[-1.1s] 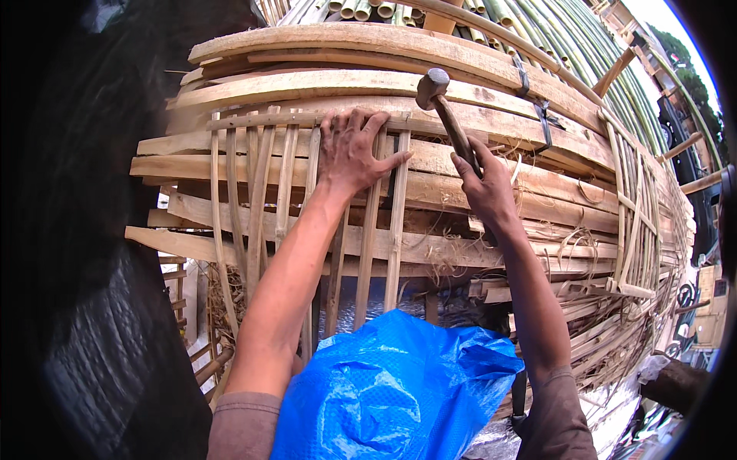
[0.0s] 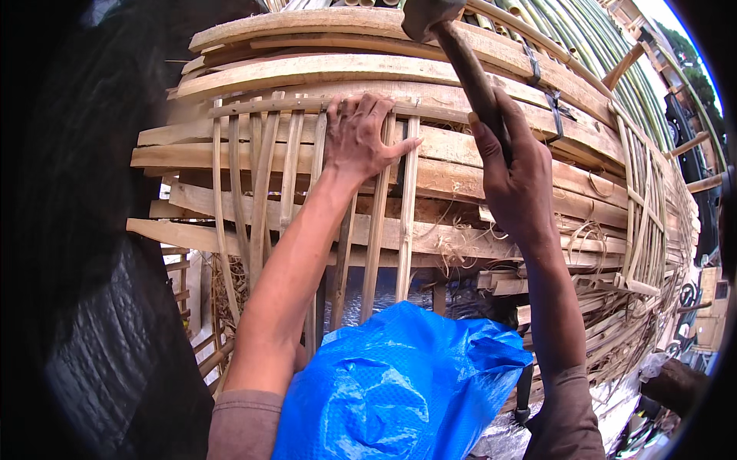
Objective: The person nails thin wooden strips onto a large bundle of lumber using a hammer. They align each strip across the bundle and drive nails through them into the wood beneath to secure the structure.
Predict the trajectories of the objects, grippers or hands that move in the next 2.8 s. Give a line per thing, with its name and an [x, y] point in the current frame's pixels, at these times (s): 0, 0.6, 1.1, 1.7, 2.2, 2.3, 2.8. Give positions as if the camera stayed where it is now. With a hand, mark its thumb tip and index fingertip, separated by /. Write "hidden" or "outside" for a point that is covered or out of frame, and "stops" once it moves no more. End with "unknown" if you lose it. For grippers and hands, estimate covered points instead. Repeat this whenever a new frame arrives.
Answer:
hammer with wooden handle: [468, 69] [452, 119] [455, 124] [436, 129] [445, 126] [449, 105] [494, 92]
right hand: [475, 129]/[485, 100] [463, 154]/[472, 132] [478, 147]/[480, 125] [456, 171]/[461, 135] [463, 163]/[469, 130] [466, 149]/[473, 118] [498, 132]/[506, 108]

